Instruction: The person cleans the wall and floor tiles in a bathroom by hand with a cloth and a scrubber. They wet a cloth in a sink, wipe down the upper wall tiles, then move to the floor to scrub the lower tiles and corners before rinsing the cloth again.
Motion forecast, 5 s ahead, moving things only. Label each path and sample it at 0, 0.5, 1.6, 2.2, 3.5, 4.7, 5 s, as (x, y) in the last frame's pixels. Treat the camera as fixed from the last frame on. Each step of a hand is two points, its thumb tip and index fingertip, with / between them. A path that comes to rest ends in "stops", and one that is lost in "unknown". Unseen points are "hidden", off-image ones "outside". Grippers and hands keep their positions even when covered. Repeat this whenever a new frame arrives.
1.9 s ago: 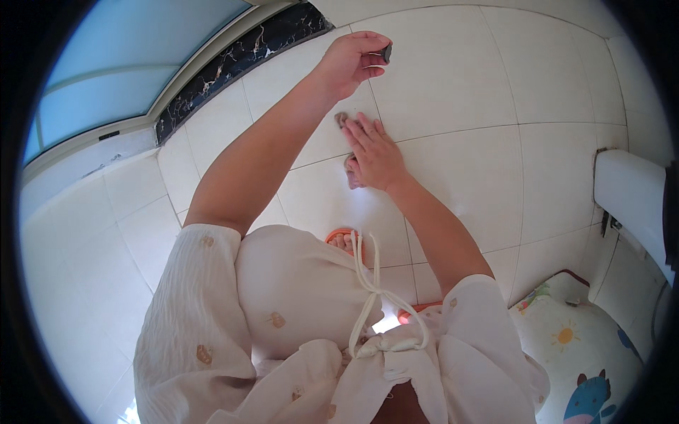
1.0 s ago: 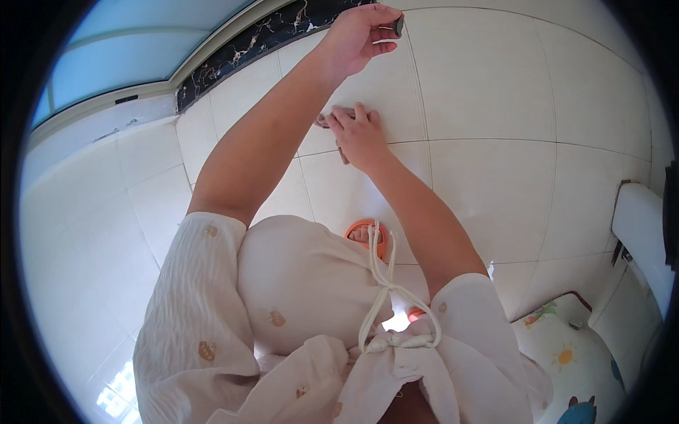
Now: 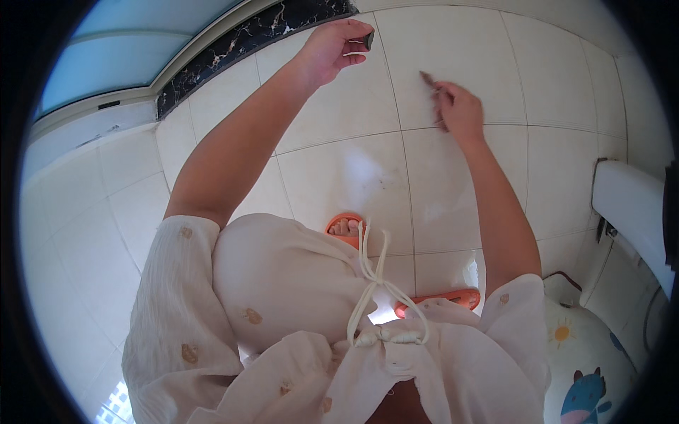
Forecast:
pinkish-brown cloth: (437, 100) (351, 143) (433, 187) (395, 182) (434, 231) (414, 242) (452, 220)
small dark scrubber: (368, 39) (354, 37) (401, 60) (413, 69) (411, 75) (420, 76) (432, 78)
left hand: (365, 27)/(371, 31) (350, 26)/(357, 28) (401, 46)/(405, 53) (416, 55)/(419, 62) (411, 61)/(415, 66) (423, 64)/(423, 68) (434, 65)/(435, 70)
right hand: (439, 96)/(432, 89) (364, 149)/(362, 145) (433, 191)/(428, 184) (408, 191)/(400, 181) (436, 239)/(436, 236) (417, 253)/(417, 250) (458, 221)/(459, 214)

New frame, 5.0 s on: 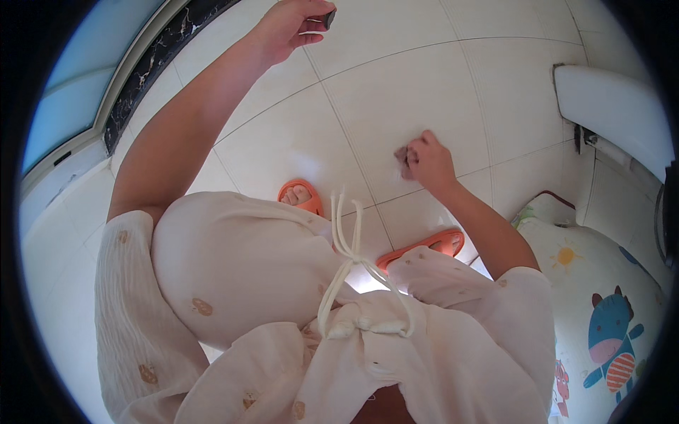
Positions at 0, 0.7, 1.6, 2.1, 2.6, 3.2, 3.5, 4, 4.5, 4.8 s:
pinkish-brown cloth: (406, 160) (407, 143) (521, 122) hidden hidden hidden hidden hidden hidden hidden
small dark scrubber: (329, 19) (349, 22) outside hidden hidden hidden hidden hidden hidden hidden
left hand: (327, 6)/(330, 11) (348, 11)/(351, 16) outside unknown
right hand: (413, 160)/(411, 152) (414, 145)/(407, 133) (518, 120)/(516, 105) unknown

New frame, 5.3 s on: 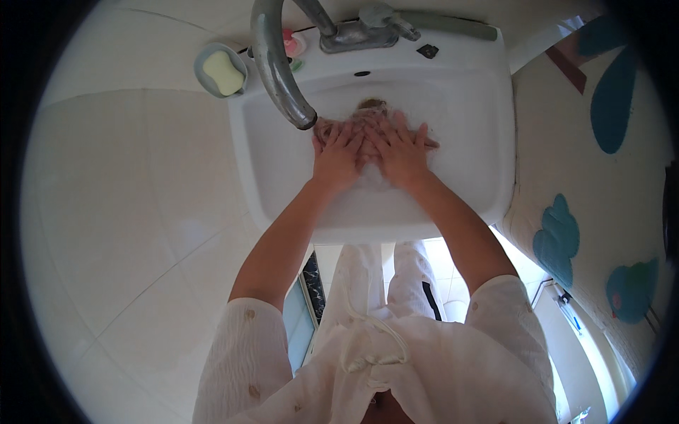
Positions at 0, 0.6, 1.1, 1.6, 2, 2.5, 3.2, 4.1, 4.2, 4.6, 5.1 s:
pinkish-brown cloth: (369, 136) (374, 131) (374, 113) (377, 133) (368, 109) (375, 117) (347, 142) (302, 158) (307, 156) (321, 151) (313, 160)
left hand: (356, 149)/(357, 124) (355, 114)/(351, 109) (329, 132)/(324, 119) (358, 167)/(361, 156) (295, 124)/(288, 113) (334, 149)/(335, 141) (298, 136)/(298, 128) (280, 129)/(295, 135) (282, 127)/(301, 134) (298, 126)/(307, 136) (291, 138)/(304, 142)
right hand: (382, 148)/(379, 121) (389, 105)/(391, 100) (430, 110)/(435, 98) (404, 158)/(403, 155) (446, 105)/(449, 97) (422, 144)/(420, 139) (394, 131)/(397, 127) (377, 121)/(378, 111) (379, 119)/(379, 110) (379, 109)/(380, 105) (389, 110)/(385, 103)

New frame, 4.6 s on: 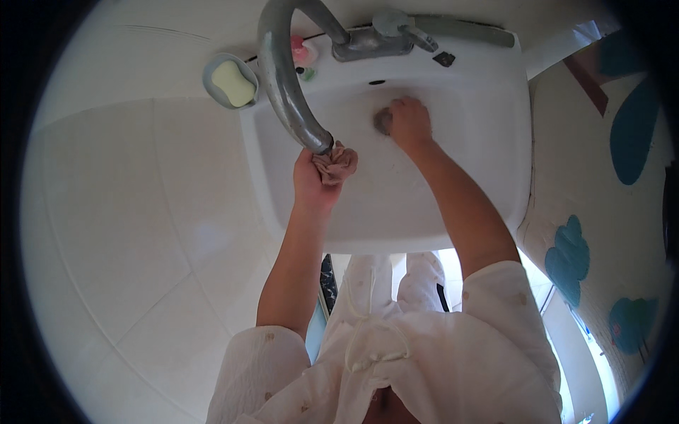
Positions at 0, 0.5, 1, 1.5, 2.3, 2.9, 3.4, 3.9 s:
pinkish-brown cloth: (334, 163) (326, 172) (351, 162) (340, 147) (351, 154) (355, 137) (356, 134) (364, 137)
metal faucet lever: (408, 30) (408, 30) (408, 30) (408, 30) (408, 30) (399, 24) (389, 29) (400, 27)
left hand: (310, 138)/(319, 149) (303, 150)/(317, 153) (330, 136)/(345, 143) (333, 140)/(351, 134) (339, 138)/(352, 147) (335, 116)/(349, 116) (340, 117)/(352, 111) (346, 121)/(360, 112)
right hand: (391, 117)/(392, 112) (402, 117)/(398, 110) (392, 132)/(390, 125) (341, 146)/(343, 120) (411, 66)/(429, 53) (404, 34)/(404, 10) (404, 29)/(399, 21) (386, 119)/(385, 117)

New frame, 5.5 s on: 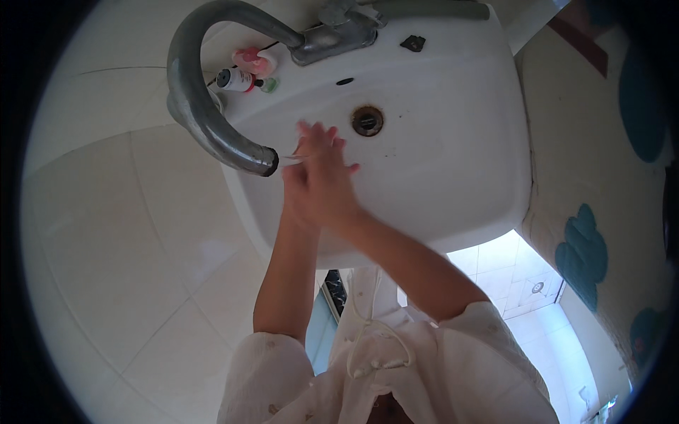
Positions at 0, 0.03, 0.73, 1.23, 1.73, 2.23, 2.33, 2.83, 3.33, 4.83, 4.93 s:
pinkish-brown cloth: hidden hidden hidden (333, 150) (330, 166) (333, 172) (333, 173) (336, 179) (314, 151) hidden hidden
left hand: (304, 145)/(326, 127) (309, 142)/(329, 124) (465, 126)/(475, 138) (316, 156)/(324, 157) (308, 155)/(330, 147) (325, 129)/(344, 133) (316, 139)/(333, 143) (302, 161)/(318, 161) (316, 161)/(313, 159) (393, 67)/(415, 62) (436, 71)/(449, 69)
right hand: (310, 147)/(321, 120) (317, 140)/(329, 112) (457, 153)/(462, 141) (359, 111)/(355, 118) (295, 175)/(301, 169) (328, 135)/(336, 139) (313, 144)/(322, 147) (359, 120)/(343, 120) (320, 179)/(303, 169) (395, 84)/(398, 71) (435, 71)/(436, 70)

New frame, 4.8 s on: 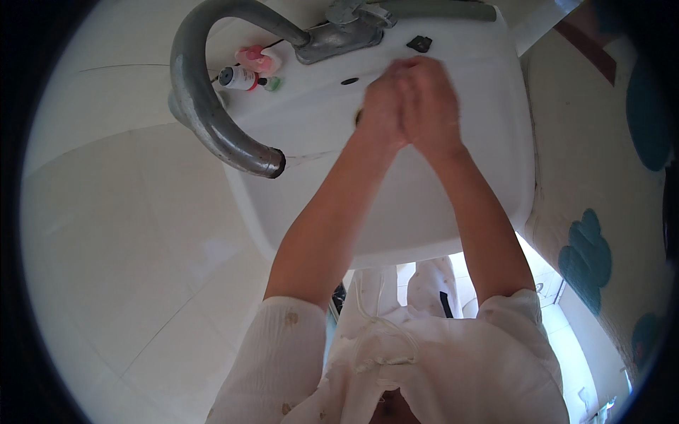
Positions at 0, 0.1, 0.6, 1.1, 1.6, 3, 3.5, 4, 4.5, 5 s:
pinkish-brown cloth: hidden hidden (314, 187) (318, 177) (290, 173) (400, 93) (326, 110) (442, 78) (296, 128) (379, 92)
left hand: (395, 68)/(417, 63) (438, 72)/(451, 71) (305, 179)/(315, 175) (310, 162)/(329, 153) (250, 177)/(237, 171) (396, 101)/(393, 84) (317, 126)/(321, 107) (448, 80)/(440, 69) (294, 129)/(287, 126) (388, 95)/(388, 92)
right hand: (398, 85)/(401, 72) (438, 73)/(438, 72) (318, 159)/(324, 168) (320, 174)/(327, 171) (358, 147)/(365, 142) (434, 158)/(429, 162) (444, 157)/(441, 162) (436, 160)/(434, 164) (436, 161)/(435, 166) (448, 154)/(446, 159)

